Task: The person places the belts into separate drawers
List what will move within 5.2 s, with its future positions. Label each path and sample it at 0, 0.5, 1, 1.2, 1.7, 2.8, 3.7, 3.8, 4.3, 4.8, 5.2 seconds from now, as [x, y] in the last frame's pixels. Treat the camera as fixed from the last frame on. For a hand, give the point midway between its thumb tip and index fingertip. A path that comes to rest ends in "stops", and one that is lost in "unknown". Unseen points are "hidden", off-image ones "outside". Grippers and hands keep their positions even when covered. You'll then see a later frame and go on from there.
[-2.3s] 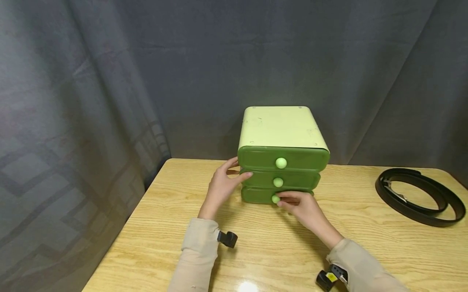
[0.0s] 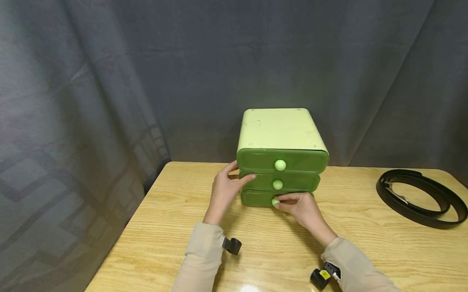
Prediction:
green plastic drawer with round knob: [276, 199] [277, 199] [277, 199] [276, 199] [276, 199] [276, 205] [279, 209] [279, 210] [279, 213] [280, 216] [279, 217]
right hand: [278, 205] [279, 205] [278, 205] [278, 203] [277, 203] [279, 214] [282, 226] [282, 227] [282, 235] [282, 240] [283, 242]

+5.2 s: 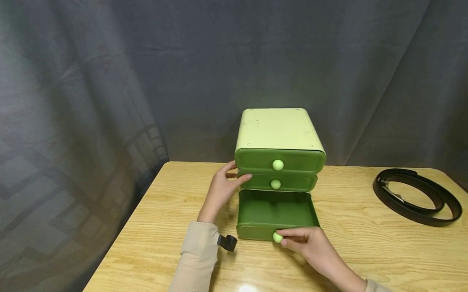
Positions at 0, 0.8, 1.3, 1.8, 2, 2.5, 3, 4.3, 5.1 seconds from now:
right hand: [281, 241] [281, 250] [282, 254] [282, 256] [281, 256] [284, 258] [303, 258] [364, 236] [387, 222]

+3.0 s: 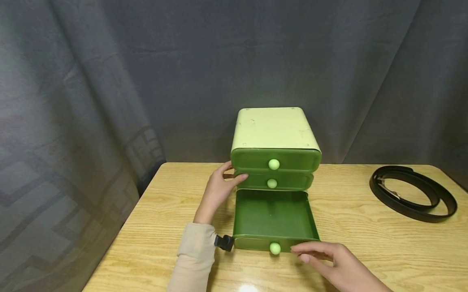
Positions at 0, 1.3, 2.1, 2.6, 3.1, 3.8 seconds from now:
right hand: [300, 257] [360, 234] [383, 219] [391, 210] [397, 198] [399, 184]

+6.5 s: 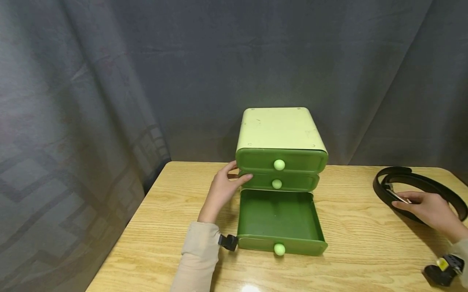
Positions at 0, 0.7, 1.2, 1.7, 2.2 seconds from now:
coiled black leather belt: [419, 196] [412, 197] [405, 199] [397, 203] [388, 211]
right hand: [405, 200] [414, 198] [412, 201] [409, 205] [401, 215]

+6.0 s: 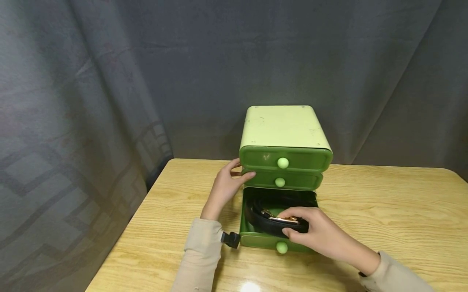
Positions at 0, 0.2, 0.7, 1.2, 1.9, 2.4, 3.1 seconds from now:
right hand: [283, 228] [282, 227] [281, 226] [283, 232] [280, 226] [290, 220] [298, 245]

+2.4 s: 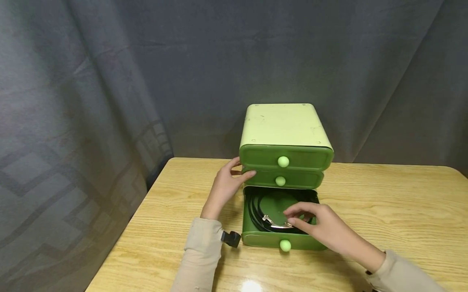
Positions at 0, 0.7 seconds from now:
right hand: [290, 220] [298, 244]

